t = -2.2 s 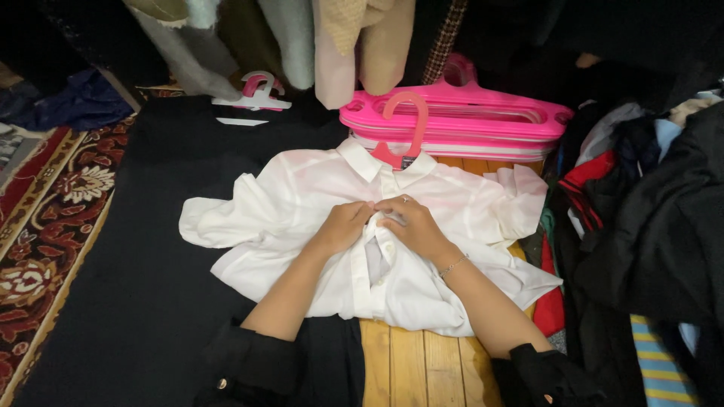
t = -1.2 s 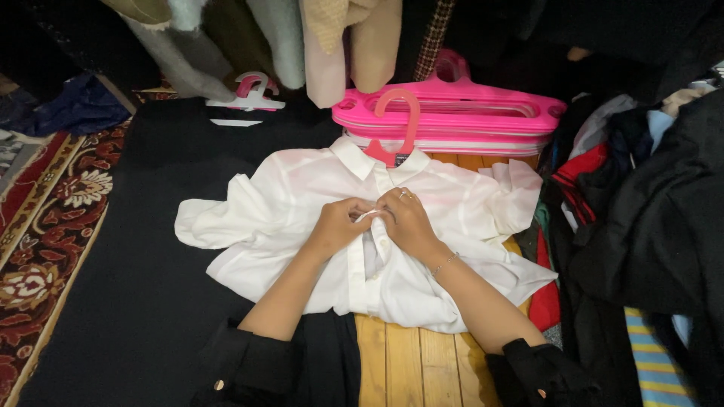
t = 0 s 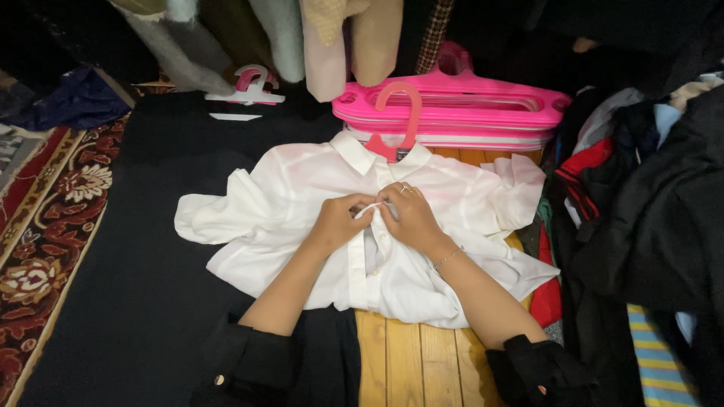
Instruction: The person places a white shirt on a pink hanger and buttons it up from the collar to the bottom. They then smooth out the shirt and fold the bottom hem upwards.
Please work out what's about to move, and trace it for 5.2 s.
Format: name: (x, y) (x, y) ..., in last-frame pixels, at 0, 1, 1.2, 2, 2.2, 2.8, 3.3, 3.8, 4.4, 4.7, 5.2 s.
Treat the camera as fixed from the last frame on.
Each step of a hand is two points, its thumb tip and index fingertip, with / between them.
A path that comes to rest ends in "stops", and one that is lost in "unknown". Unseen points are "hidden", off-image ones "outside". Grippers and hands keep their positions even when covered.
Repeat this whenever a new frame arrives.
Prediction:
left hand: (372, 212)/(377, 202) (374, 229)/(371, 221) (374, 218)/(370, 221) (369, 203)/(366, 203) (373, 205)/(369, 206) (373, 211)/(370, 209) (366, 224)/(372, 208) (371, 219)/(377, 211) (372, 213)/(373, 208) (371, 210)/(373, 202) (374, 221)/(376, 192)
right hand: (382, 206)/(380, 203) (392, 201)/(399, 193) (395, 216)/(401, 203) (387, 217)/(379, 220) (381, 219)/(375, 220) (377, 221)/(373, 222) (381, 219)/(378, 220) (383, 216)/(379, 221) (387, 215)/(382, 217) (377, 225)/(374, 227) (375, 222)/(378, 222)

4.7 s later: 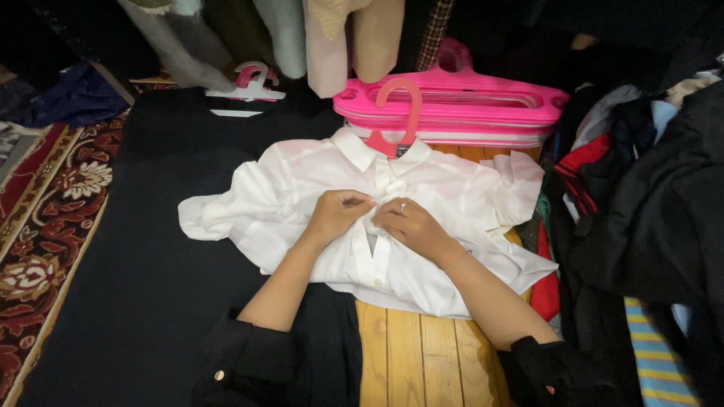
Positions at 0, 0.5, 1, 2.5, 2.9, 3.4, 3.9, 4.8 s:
left hand: (372, 205)/(374, 197) (375, 216)/(377, 187) (373, 216)/(374, 184) (378, 217)/(384, 188) (379, 215)/(382, 193) (376, 208)/(383, 204) (303, 181)/(301, 181) (276, 168)/(276, 183)
right hand: (378, 219)/(376, 222) (377, 216)/(379, 216) (379, 220)/(379, 219) (383, 210)/(384, 209) (386, 209)/(388, 211) (386, 207)/(392, 212) (451, 197)/(454, 194) (470, 177)/(474, 174)

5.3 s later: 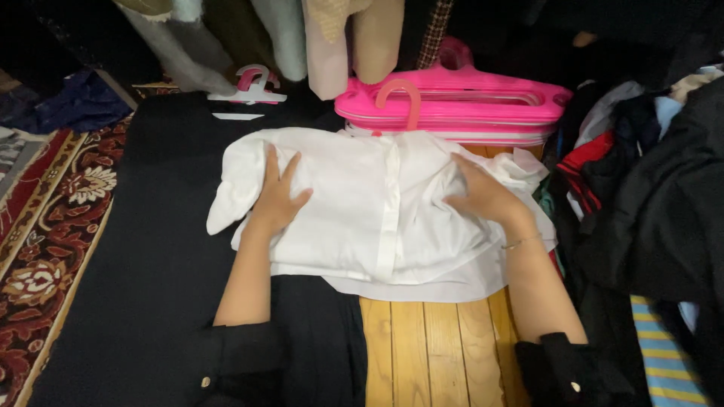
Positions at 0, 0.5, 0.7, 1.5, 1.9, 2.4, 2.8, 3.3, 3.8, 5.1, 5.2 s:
left hand: (307, 192)/(296, 155) (393, 209)/(397, 194) (399, 247)/(382, 232) (373, 217)/(372, 216) (369, 206)/(371, 206) (372, 216)/(366, 203) (371, 220)/(360, 202) (382, 226)/(393, 226) (382, 216)/(374, 213) (372, 207)/(370, 204) (374, 208)/(371, 204)
right hand: (450, 204)/(456, 158) (425, 191)/(419, 182) (402, 222)/(399, 218) (390, 232)/(385, 227) (380, 228)/(381, 227) (381, 223)/(380, 223) (379, 226)/(380, 228) (384, 220)/(391, 221) (390, 210)/(392, 211) (384, 221)/(380, 219) (388, 215)/(385, 213)

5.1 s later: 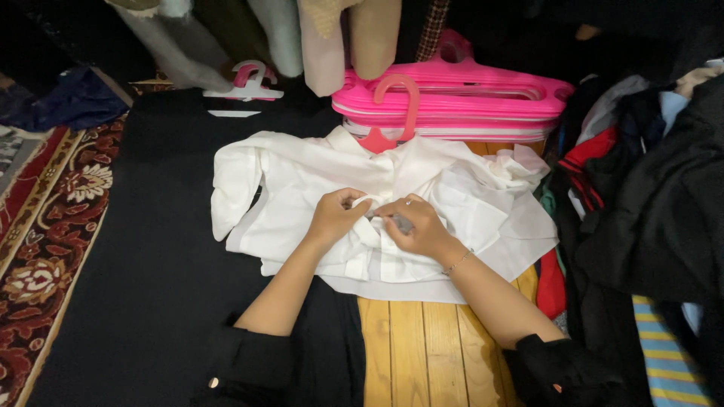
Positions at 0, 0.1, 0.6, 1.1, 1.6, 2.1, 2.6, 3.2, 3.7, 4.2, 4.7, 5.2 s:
left hand: (369, 203)/(367, 200) (371, 204)/(368, 200) (374, 211)/(376, 203) (375, 215)/(377, 205) (376, 220)/(379, 208) (376, 218)/(378, 207) (377, 216)/(375, 207) (383, 212)/(383, 201) (376, 206)/(378, 202) (281, 172)/(260, 179) (295, 186)/(267, 179) (242, 146)/(245, 159)
right hand: (381, 217)/(377, 216) (384, 211)/(382, 209) (382, 212)/(379, 213) (382, 211)/(382, 214) (380, 213)/(381, 210) (380, 210)/(382, 205) (385, 204)/(387, 205) (385, 204)/(389, 208) (385, 209)/(385, 204) (445, 179)/(462, 165) (449, 184)/(457, 176) (532, 145)/(537, 146)

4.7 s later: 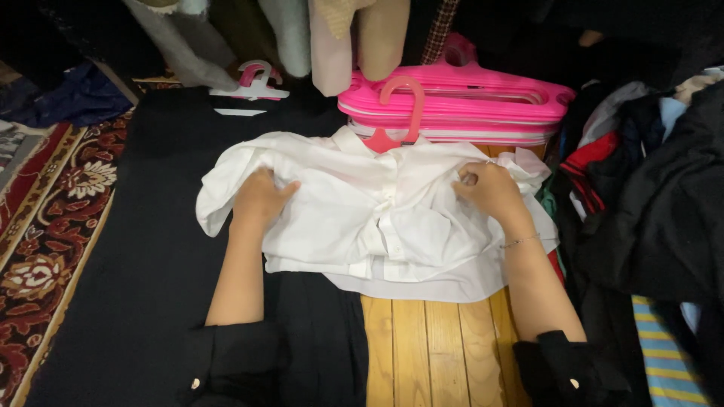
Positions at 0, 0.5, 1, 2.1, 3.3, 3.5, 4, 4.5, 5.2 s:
left hand: (300, 186)/(272, 179) (250, 147)/(252, 159) (297, 166)/(275, 144) (389, 210)/(375, 188) (377, 203)/(371, 196) (379, 206)/(376, 199) (385, 204)/(389, 195) (398, 219)/(404, 204) (387, 199)/(388, 185)
right hand: (452, 187)/(460, 180) (535, 151)/(539, 151) (518, 152)/(533, 147) (400, 207)/(393, 197) (399, 197)/(401, 194) (395, 198)/(397, 196) (387, 206)/(394, 198) (395, 206)/(395, 196) (390, 203)/(391, 201)

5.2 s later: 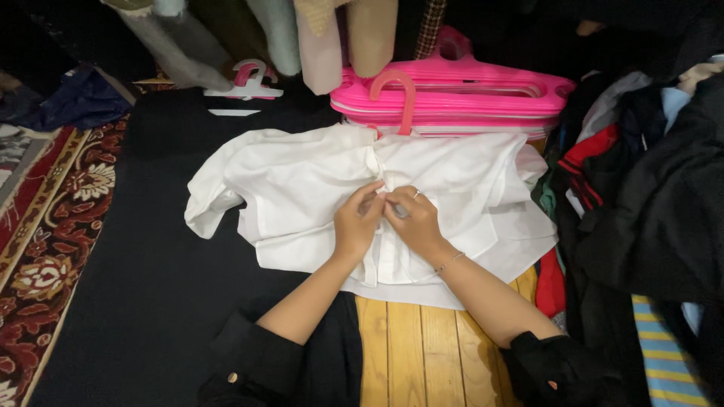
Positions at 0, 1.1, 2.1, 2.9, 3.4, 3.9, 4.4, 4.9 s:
left hand: (382, 197)/(383, 182) (378, 197)/(370, 179) (376, 192)/(371, 180) (382, 201)/(379, 183) (380, 200)/(378, 183) (383, 200)/(379, 182) (393, 226)/(382, 216) (379, 219)/(380, 203)
right hand: (385, 201)/(386, 199) (386, 197)/(385, 193) (377, 200)/(380, 192) (390, 195)/(385, 192) (384, 196)/(385, 196) (390, 192)/(391, 193) (402, 201)/(402, 205) (404, 219)/(408, 215)

